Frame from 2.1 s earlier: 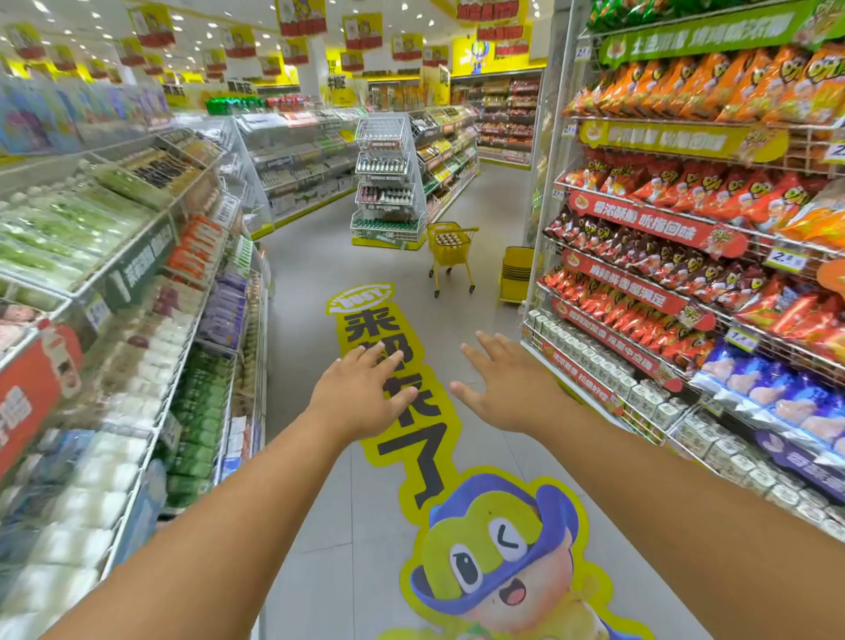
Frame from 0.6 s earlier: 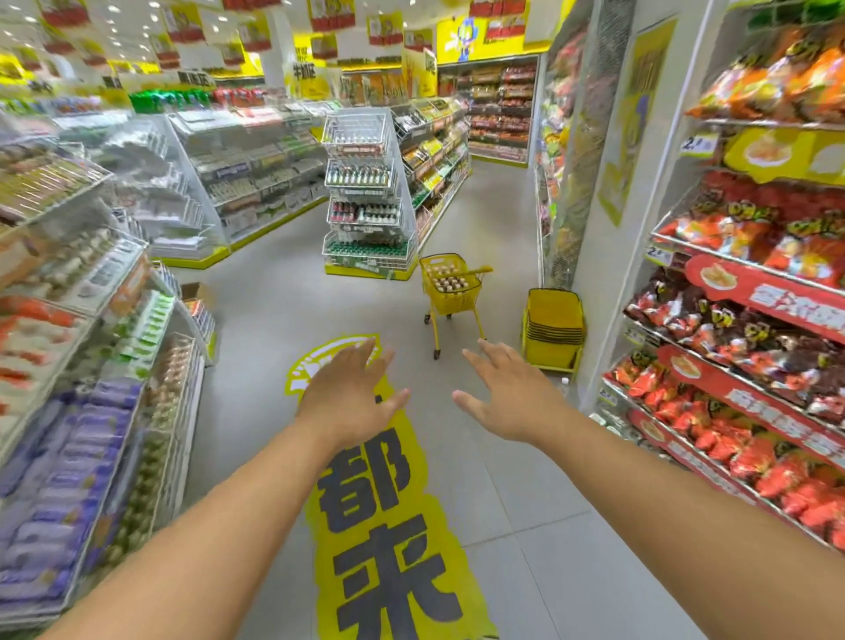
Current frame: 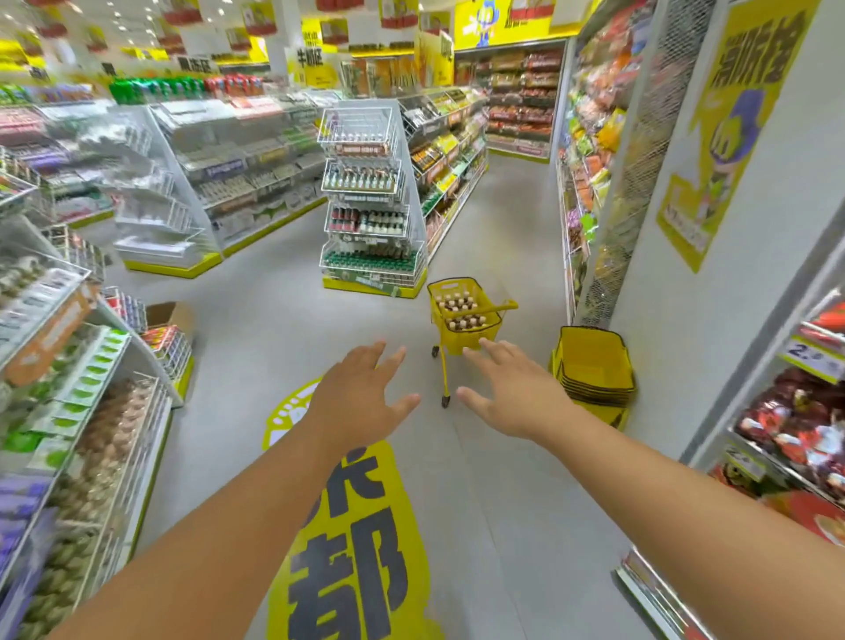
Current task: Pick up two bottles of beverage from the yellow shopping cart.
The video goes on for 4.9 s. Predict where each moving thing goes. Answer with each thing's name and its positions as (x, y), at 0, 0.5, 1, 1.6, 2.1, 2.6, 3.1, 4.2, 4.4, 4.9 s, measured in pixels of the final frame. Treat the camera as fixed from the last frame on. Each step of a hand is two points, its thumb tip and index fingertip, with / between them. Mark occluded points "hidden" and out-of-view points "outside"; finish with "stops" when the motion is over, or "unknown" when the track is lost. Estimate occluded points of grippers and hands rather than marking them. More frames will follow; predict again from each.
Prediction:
Nescafe coffee bottle: hidden hidden hidden hidden (464, 300) (464, 300) (464, 300) (465, 300) (466, 298) (468, 277)
Nescafe coffee bottle: hidden hidden hidden hidden (467, 306) (467, 306) (467, 306) (469, 305) (469, 306) (472, 286)
left hand: (414, 386)/(400, 340) (378, 256)/(376, 240) (388, 213)/(385, 199) (397, 184)/(399, 174) (429, 180)/(439, 180) (453, 216)/(462, 215) (459, 267)/(468, 267) (465, 301)/(468, 301) (465, 299)/(467, 298) (469, 280)/(472, 278)
right hand: (455, 379)/(466, 337) (406, 259)/(415, 242) (407, 214)/(416, 209) (414, 193)/(423, 185) (443, 195)/(456, 189) (461, 225)/(475, 225) (463, 270)/(475, 274) (467, 303)/(476, 306) (467, 305)/(473, 307) (469, 284)/(475, 285)

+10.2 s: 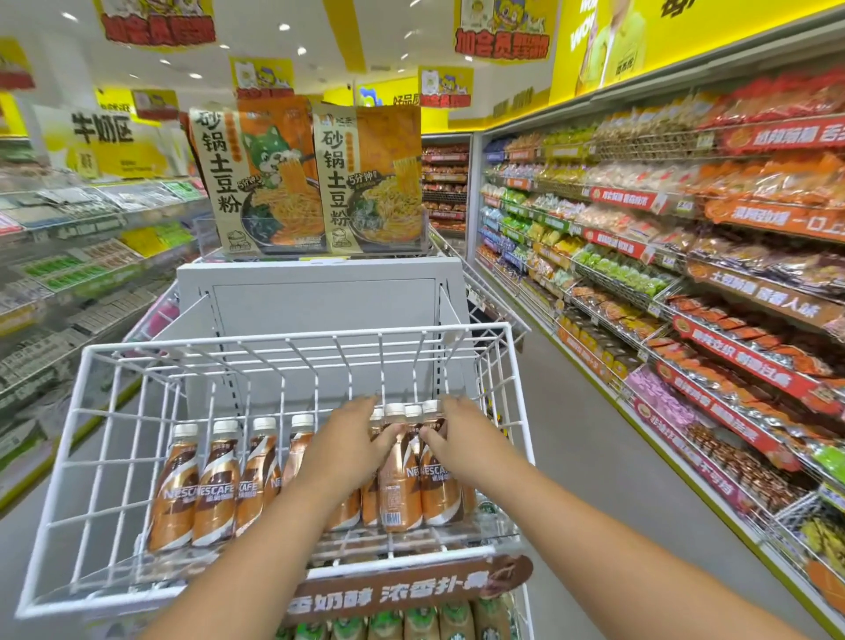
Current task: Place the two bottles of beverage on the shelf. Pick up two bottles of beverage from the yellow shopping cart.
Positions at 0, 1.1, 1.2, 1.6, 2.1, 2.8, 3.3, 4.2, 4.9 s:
left hand: (401, 422)/(379, 386) outside/(411, 545) outside/(427, 604) outside unknown
right hand: (421, 428)/(440, 394) outside/(526, 530) outside/(566, 596) outside unknown

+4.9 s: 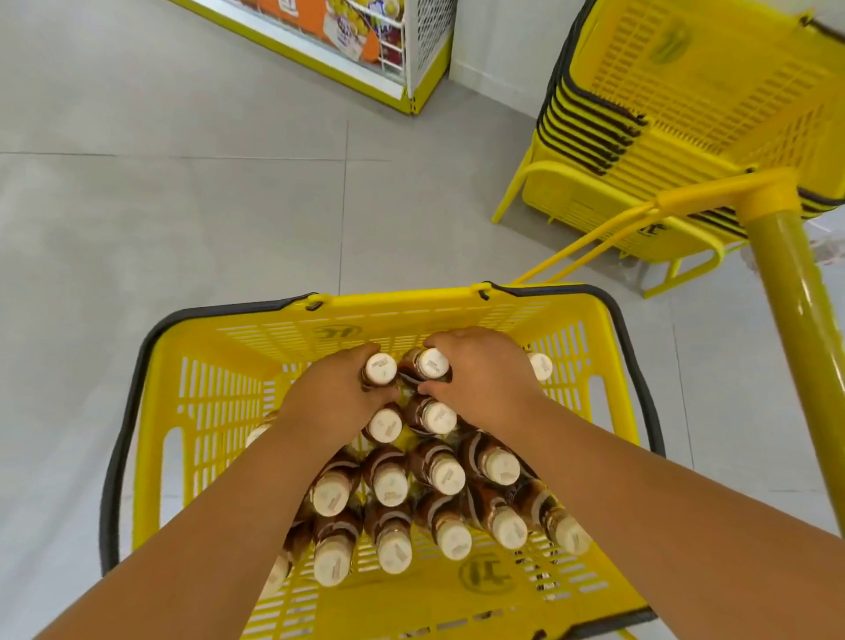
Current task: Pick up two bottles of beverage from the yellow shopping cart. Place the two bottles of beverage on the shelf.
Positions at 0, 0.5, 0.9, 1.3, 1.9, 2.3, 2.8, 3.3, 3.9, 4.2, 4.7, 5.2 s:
Nescafe coffee bottle: (379, 371) (368, 365) (316, 306) hidden hidden hidden hidden hidden hidden hidden hidden hidden
Nescafe coffee bottle: (424, 364) (431, 359) (510, 327) hidden hidden hidden hidden hidden hidden hidden hidden hidden
left hand: (398, 384)/(380, 343) (388, 376)/(383, 352) (349, 328)/(323, 242) unknown
right hand: (417, 384)/(430, 350) (426, 371)/(434, 347) (489, 350)/(503, 278) unknown

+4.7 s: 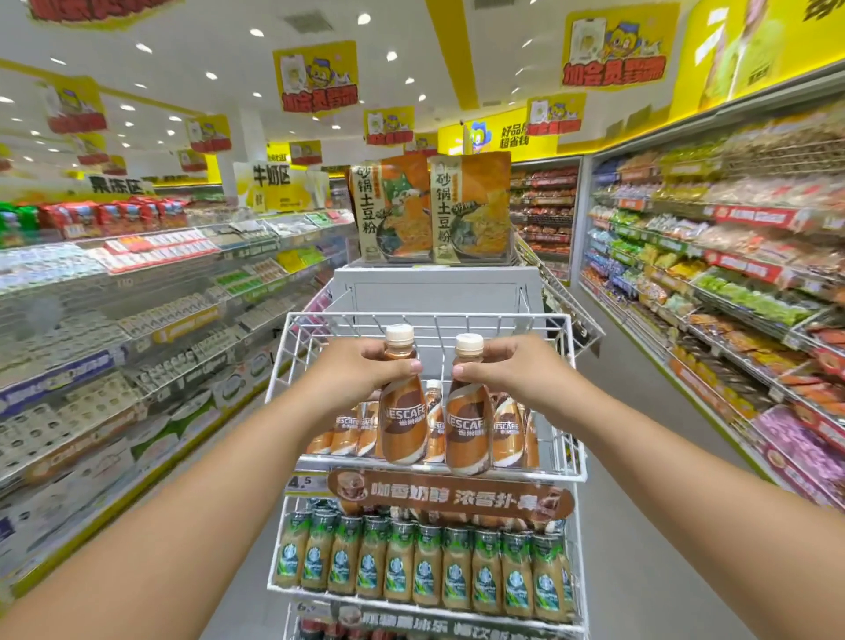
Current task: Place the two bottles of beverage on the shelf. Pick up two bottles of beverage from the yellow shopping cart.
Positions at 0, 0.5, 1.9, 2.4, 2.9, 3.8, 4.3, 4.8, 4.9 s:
Nescafe coffee bottle: (403, 397) (391, 394) (413, 422) (412, 414) (412, 414) (412, 414) hidden hidden hidden
Nescafe coffee bottle: (467, 406) (440, 397) (443, 423) (441, 417) (441, 417) (441, 417) hidden hidden hidden
left hand: (420, 363)/(416, 359) (406, 361)/(401, 363) (423, 378)/(411, 356) (417, 402)/(402, 370) (432, 440)/(412, 396) outside unknown
right hand: (450, 367)/(455, 367) (425, 363)/(433, 367) (436, 379)/(452, 374) (443, 416)/(464, 384) (464, 459)/(485, 414) outside unknown

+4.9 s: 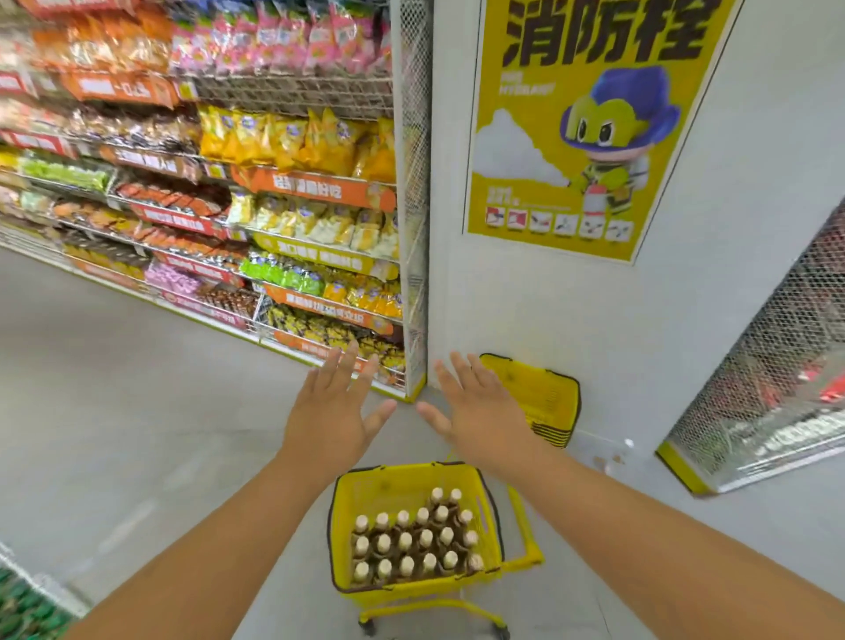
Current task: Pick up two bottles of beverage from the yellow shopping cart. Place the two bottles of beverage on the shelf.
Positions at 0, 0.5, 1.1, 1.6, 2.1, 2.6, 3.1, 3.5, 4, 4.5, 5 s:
Nescafe coffee bottle: (436, 499) (436, 499) (436, 499) (436, 499) (436, 497) (436, 497) (426, 462) (413, 381) (402, 278) (378, 258) outside
Nescafe coffee bottle: (454, 500) (454, 500) (454, 500) (454, 500) (452, 497) (453, 499) (458, 467) (459, 385) (478, 284) (473, 235) (200, 334)
left hand: (392, 396)/(371, 367) (420, 393)/(409, 381) (433, 451)/(422, 451) (439, 483)/(426, 478) (444, 496)/(433, 485) (442, 500)/(439, 496) (432, 465)/(425, 455) (418, 383)/(413, 372) (405, 269)/(404, 255) (367, 232)/(356, 215) outside
right hand: (419, 401)/(439, 357) (434, 391)/(450, 370) (442, 450)/(456, 454) (449, 484)/(462, 477) (448, 496)/(458, 481) (451, 497)/(451, 494) (453, 464)/(457, 459) (455, 385)/(459, 375) (474, 278)/(474, 270) (450, 218)/(447, 207) (147, 298)/(128, 275)

